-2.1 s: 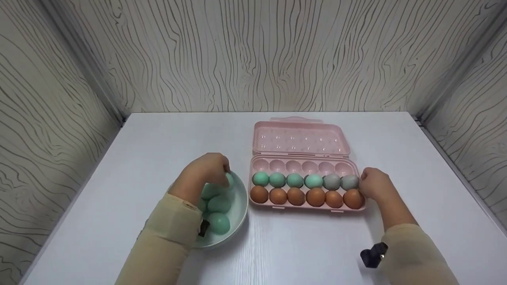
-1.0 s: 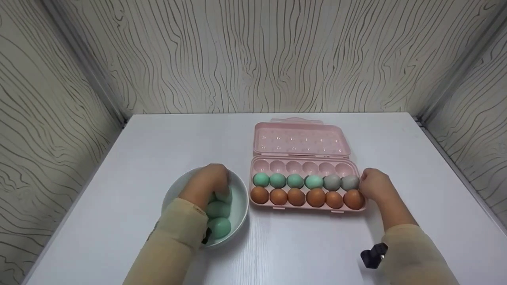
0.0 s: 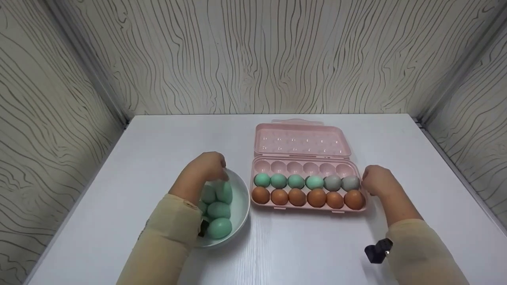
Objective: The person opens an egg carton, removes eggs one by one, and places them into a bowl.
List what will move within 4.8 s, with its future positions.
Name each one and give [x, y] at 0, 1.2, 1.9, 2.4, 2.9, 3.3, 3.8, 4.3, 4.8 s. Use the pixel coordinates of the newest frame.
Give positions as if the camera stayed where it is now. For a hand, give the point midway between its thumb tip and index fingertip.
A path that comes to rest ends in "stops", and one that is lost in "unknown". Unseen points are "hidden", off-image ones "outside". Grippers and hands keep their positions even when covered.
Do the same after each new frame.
pale gray egg: [350, 183] [350, 183] [347, 182] [344, 182] [347, 179] [351, 165] [340, 154] [313, 155] [293, 157]
left hand: [233, 179] [271, 165] [274, 167] [279, 168] [282, 170] [283, 170] [288, 163] [292, 159] [299, 163]
right hand: [370, 191] [356, 185] [354, 187] [352, 186] [353, 183] [355, 171] [345, 160] [317, 159] [299, 163]

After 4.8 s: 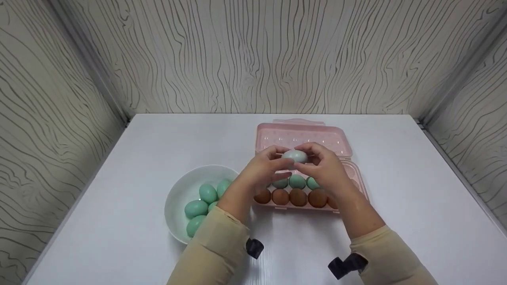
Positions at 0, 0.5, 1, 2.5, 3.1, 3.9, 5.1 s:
pale gray egg: [295, 158] [289, 159] [275, 156] [227, 185] [231, 197] [232, 203] [235, 206]
left hand: [300, 163] [299, 164] [286, 159] [235, 192] [240, 205] [242, 203] [262, 157]
right hand: [300, 163] [295, 164] [299, 163] [325, 160] [324, 160] [327, 160] [339, 167]

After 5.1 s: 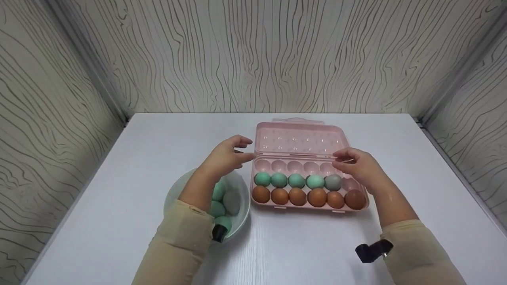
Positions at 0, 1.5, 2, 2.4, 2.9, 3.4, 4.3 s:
pale gray egg: [333, 182] [331, 181] [334, 177] [329, 167] [310, 165] [297, 165] [284, 166]
left hand: [261, 156] [289, 178] [290, 178] [293, 177] [298, 173] [304, 171] [298, 171]
right hand: [338, 166] [334, 187] [339, 180] [333, 172] [312, 170] [299, 171] [289, 172]

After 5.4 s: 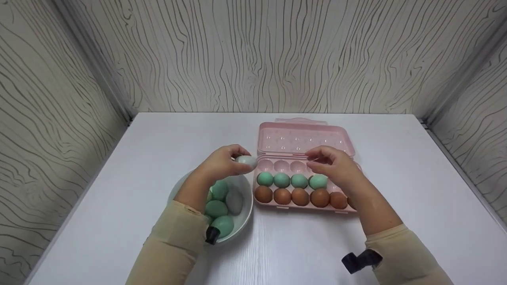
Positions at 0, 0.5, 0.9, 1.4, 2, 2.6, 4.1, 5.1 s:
pale gray egg: [246, 162] [237, 172] [235, 184] [232, 187] stops
left hand: [258, 169] [248, 179] [244, 190] [240, 194] [239, 196] [243, 173] [284, 170] [285, 171]
right hand: [311, 167] [316, 165] [317, 164] [318, 164] [320, 164] [320, 165] [319, 185] [322, 182]

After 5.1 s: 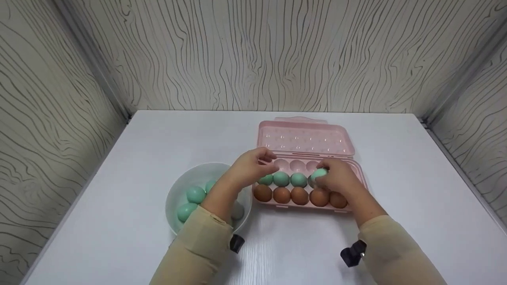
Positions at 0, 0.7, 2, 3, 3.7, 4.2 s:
mint green egg: [318, 176] [314, 160] [286, 161] [244, 155] [227, 167] [221, 177]
left hand: [284, 170] [287, 169] [299, 168] [257, 163] [238, 175] [230, 184]
right hand: [322, 181] [316, 164] [295, 165] [303, 164] [312, 165] [311, 165]

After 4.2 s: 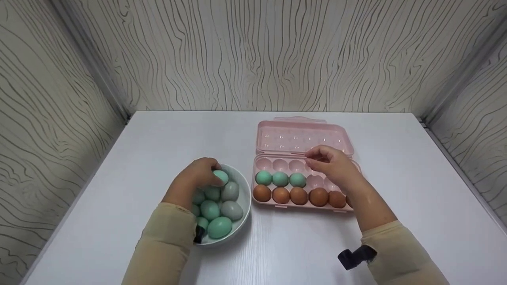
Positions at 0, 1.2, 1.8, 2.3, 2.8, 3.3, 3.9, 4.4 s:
left hand: [229, 184] [225, 187] [225, 171] [242, 161] [260, 160] [275, 166] [282, 172] [281, 172]
right hand: [310, 165] [311, 166] [313, 165] [314, 166] [303, 174] [297, 181] stops

